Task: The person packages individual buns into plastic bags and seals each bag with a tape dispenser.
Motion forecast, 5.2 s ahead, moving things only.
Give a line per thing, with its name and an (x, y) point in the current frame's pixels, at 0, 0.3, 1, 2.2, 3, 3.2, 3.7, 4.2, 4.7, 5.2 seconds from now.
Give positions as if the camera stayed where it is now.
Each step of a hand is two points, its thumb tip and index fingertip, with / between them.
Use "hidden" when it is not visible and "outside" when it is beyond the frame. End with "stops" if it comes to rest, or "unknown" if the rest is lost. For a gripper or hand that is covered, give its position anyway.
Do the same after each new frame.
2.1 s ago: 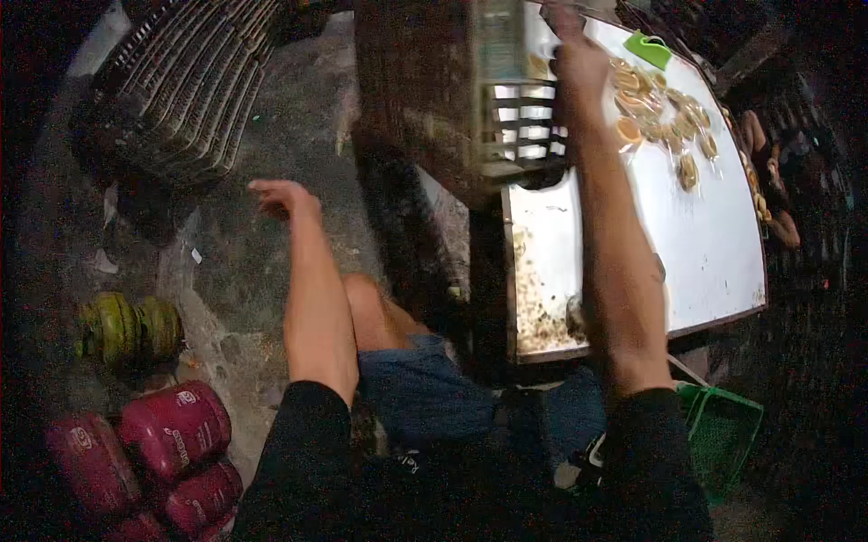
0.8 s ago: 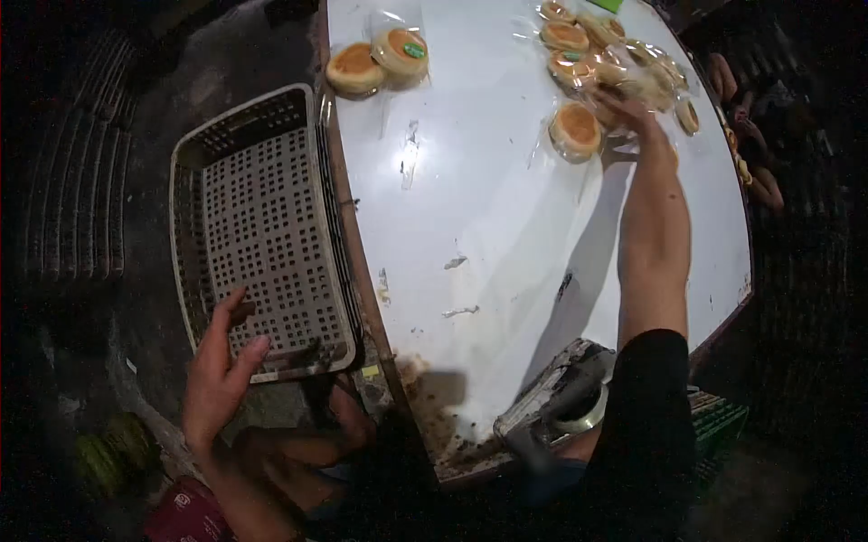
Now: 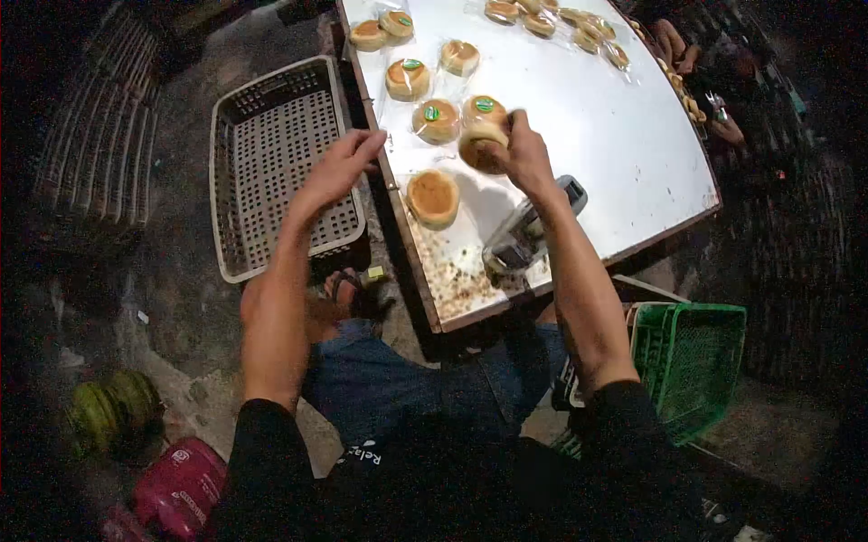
gray tape dispenser: (532, 230) (532, 230) (541, 219) (555, 225) stops
bun in clear bag: (484, 146) (501, 257) (502, 265) (471, 274) (444, 242) (447, 253) (489, 242) (488, 255) (484, 254) (505, 277)
left hand: (386, 137)/(375, 133) (515, 204)/(513, 198) (501, 196)/(509, 193) (442, 172)/(460, 191) (432, 185)/(441, 190) (453, 204)/(450, 191) (495, 222)/(481, 212) (486, 220)/(471, 213) (481, 222)/(467, 214) (509, 239)/(500, 224)
right hand: (487, 142)/(506, 126) (573, 232)/(568, 211) (515, 268)/(574, 246) (563, 233)/(564, 222) (444, 228)/(474, 183) (463, 231)/(475, 196) (518, 224)/(512, 223) (568, 236)/(563, 246) (542, 271)/(533, 278) (513, 259)/(501, 250)

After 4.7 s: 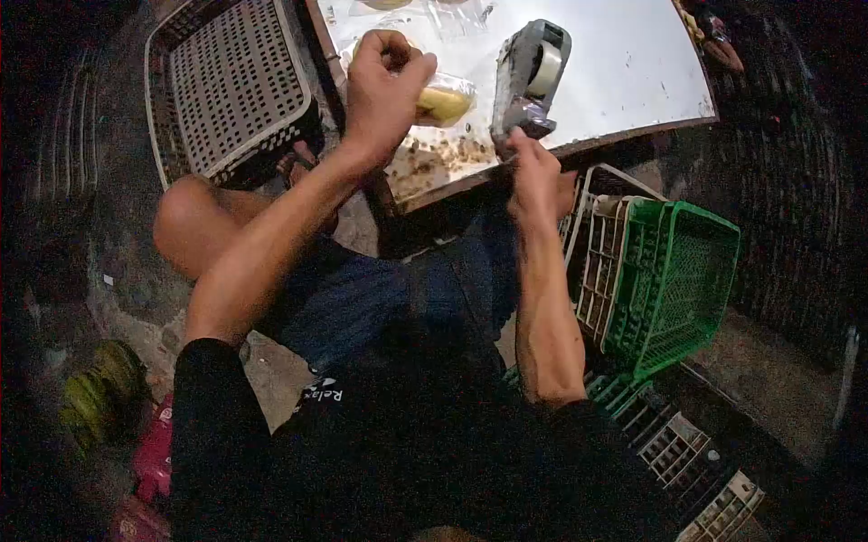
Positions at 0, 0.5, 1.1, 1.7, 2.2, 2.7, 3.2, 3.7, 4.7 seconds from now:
bun in clear bag: (438, 103) (465, 132) (507, 61) stops
bun in clear bag: hidden hidden outside (460, 35) (491, 128) (423, 87) (426, 108) (418, 106) (441, 93)
left hand: (430, 60)/(412, 53) (469, 72)/(456, 60) outside outside/(423, 6) (473, 23)/(458, 38) outside (429, 28)/(422, 25) (424, 26)/outside (429, 38)/(403, 31)
right hand: (518, 133)/(507, 144) (478, 103)/(462, 101) outside (478, 20)/(501, 12) (651, 83)/(621, 65) (552, 3)/outside (521, 14)/outside (442, 54)/(459, 23) (555, 100)/(544, 118)

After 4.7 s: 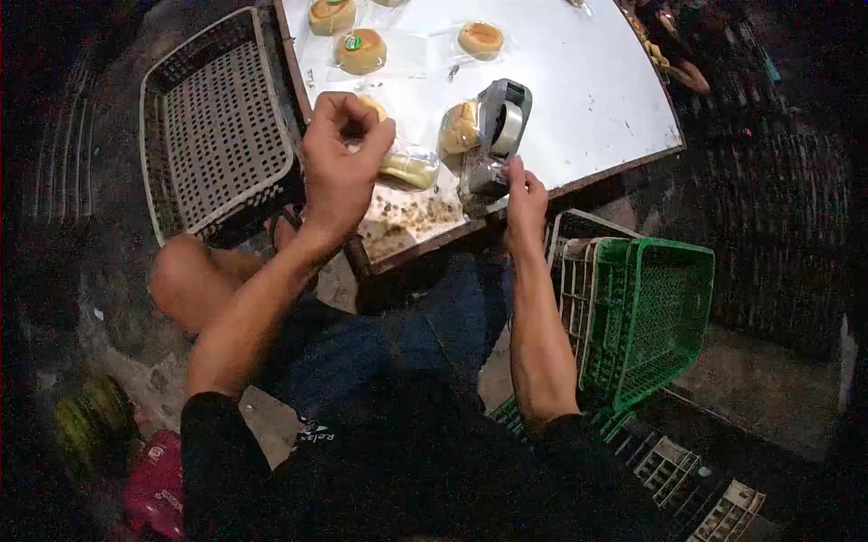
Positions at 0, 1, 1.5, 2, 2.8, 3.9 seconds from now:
gray tape dispenser: (496, 140) (496, 140) (503, 130) (513, 132) stops
bun in clear bag: (404, 168) (425, 197) (462, 123) stops
bun in clear bag: (372, 110) (372, 110) (372, 110) (378, 132) (393, 216) (377, 190)
left hand: (389, 122)/(367, 116) (423, 145)/(405, 129) (473, 95)/(441, 99) (383, 131)/(361, 116) (360, 108)/(341, 83) (371, 120)/(380, 124)
right hand: (513, 160)/(505, 176) (433, 174)/(430, 167) (469, 176)/(519, 161) (426, 217)/(470, 173) (501, 135)/(486, 127) (505, 134)/(480, 123)

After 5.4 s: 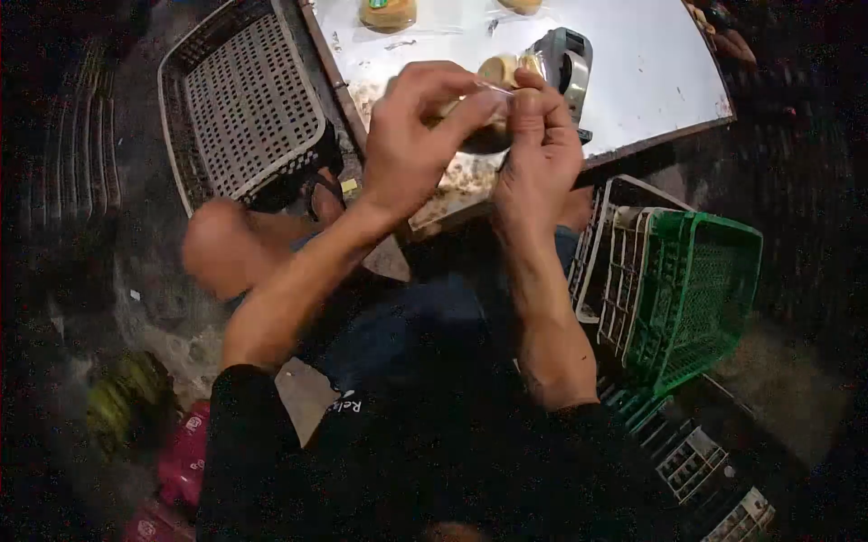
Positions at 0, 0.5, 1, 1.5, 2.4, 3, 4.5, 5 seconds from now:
bun in clear bag: (481, 131) (476, 131) (458, 136) (472, 151) (478, 71) stops
bun in clear bag: (521, 3) (521, 3) (521, 3) (521, 3) outside (502, 210) (463, 138) (441, 70)
left hand: (487, 102)/(476, 86) (474, 71)/(439, 59) (460, 87)/(437, 81) (475, 77)/(452, 69) outside/(430, 16) (501, 100)/(499, 103) (500, 88)/(430, 17) (446, 0)/(439, 3)
right hand: (521, 91)/(511, 96) (598, 120)/(619, 129) (567, 153)/(555, 166) (485, 128)/(473, 121) outside (554, 141)/(547, 143) (590, 65)/(573, 54) (451, 63)/(459, 34)

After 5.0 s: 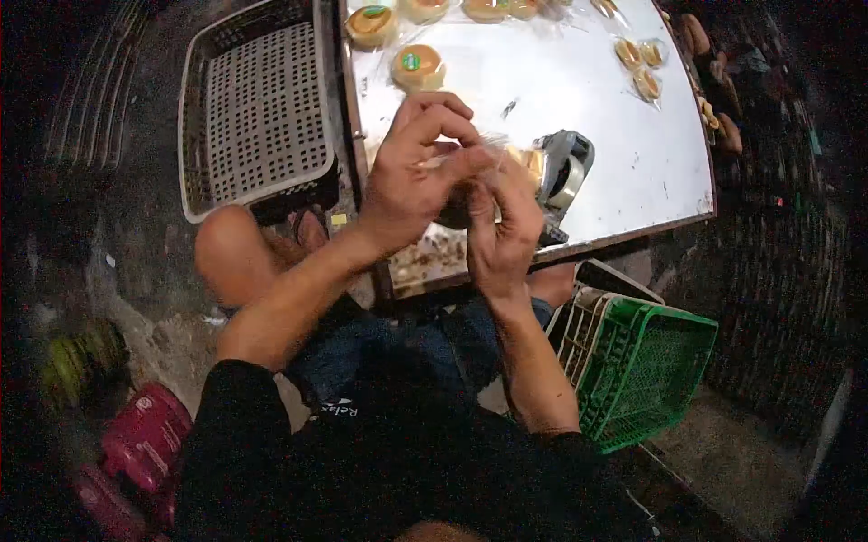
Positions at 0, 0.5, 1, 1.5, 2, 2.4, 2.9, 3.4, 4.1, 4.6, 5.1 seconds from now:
bun in clear bag: (461, 203) (457, 183) (451, 207) (489, 252) (500, 214) (468, 178) (477, 198) (474, 171) (453, 156) stops
bun in clear bag: (418, 68) (418, 68) (418, 68) (418, 68) (418, 68) (418, 68) (418, 68) (418, 68) (438, 74) (500, 257) (497, 267)
left hand: (484, 142)/(477, 135) (462, 110)/(461, 123) (473, 147)/(474, 117) (510, 218)/(498, 136) (499, 173)/(480, 169) (475, 143)/(462, 140) (490, 164)/(477, 159) (483, 162)/(471, 136) (437, 104)/(400, 41) (515, 212)/(509, 175) (522, 233)/(507, 202)
right hand: (470, 184)/(483, 157) (489, 126)/(505, 118) (468, 177)/(488, 149) (510, 233)/(526, 216) (569, 190)/(562, 191) (570, 210)/(561, 219) (523, 234)/(521, 245) (502, 192)/(512, 188) (466, 83)/(470, 72) (557, 238)/(554, 232) (571, 229)/(572, 214)

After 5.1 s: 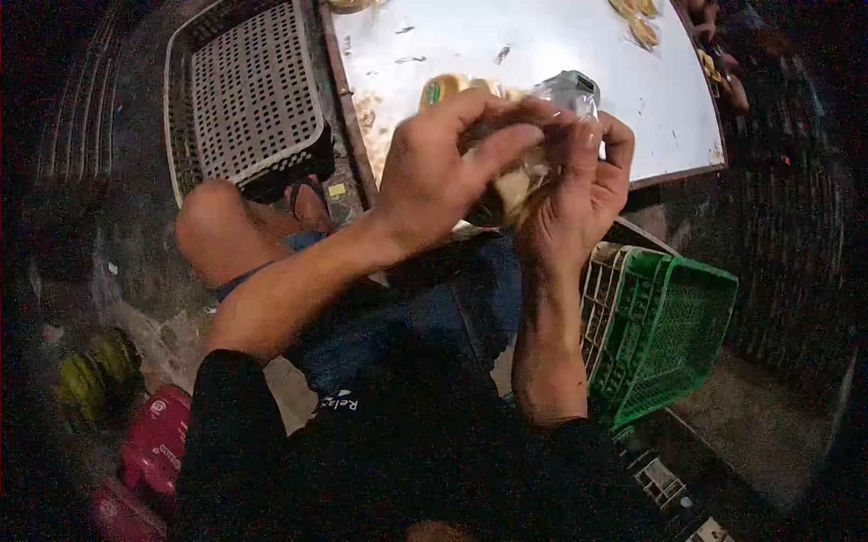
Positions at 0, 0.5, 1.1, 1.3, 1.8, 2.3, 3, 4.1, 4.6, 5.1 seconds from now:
bun in clear bag: (505, 190) (451, 135) (485, 156) (487, 163) (479, 173) (478, 174) (419, 79) hidden hidden hidden
bun in clear bag: (350, 3) (350, 3) (350, 3) (350, 3) (350, 3) (350, 3) (350, 3) (456, 157) (484, 201) (450, 156)
left hand: (530, 143)/(509, 118) (479, 86)/(467, 36) (482, 116)/(461, 104) (484, 115)/(465, 108) (482, 129)/(465, 121) (487, 134)/(470, 126) (431, 80)/(404, 56) (443, 74)/(438, 75) (482, 72)/(459, 50) (473, 82)/(465, 71)
right hand: (587, 133)/(586, 120) (481, 116)/(499, 97) (580, 151)/(595, 149) (574, 161)/(570, 171) (555, 186)/(539, 190) (519, 193)/(508, 203) (473, 98)/(483, 92) (501, 133)/(503, 120) (607, 149)/(592, 140) (461, 126)/(484, 93)

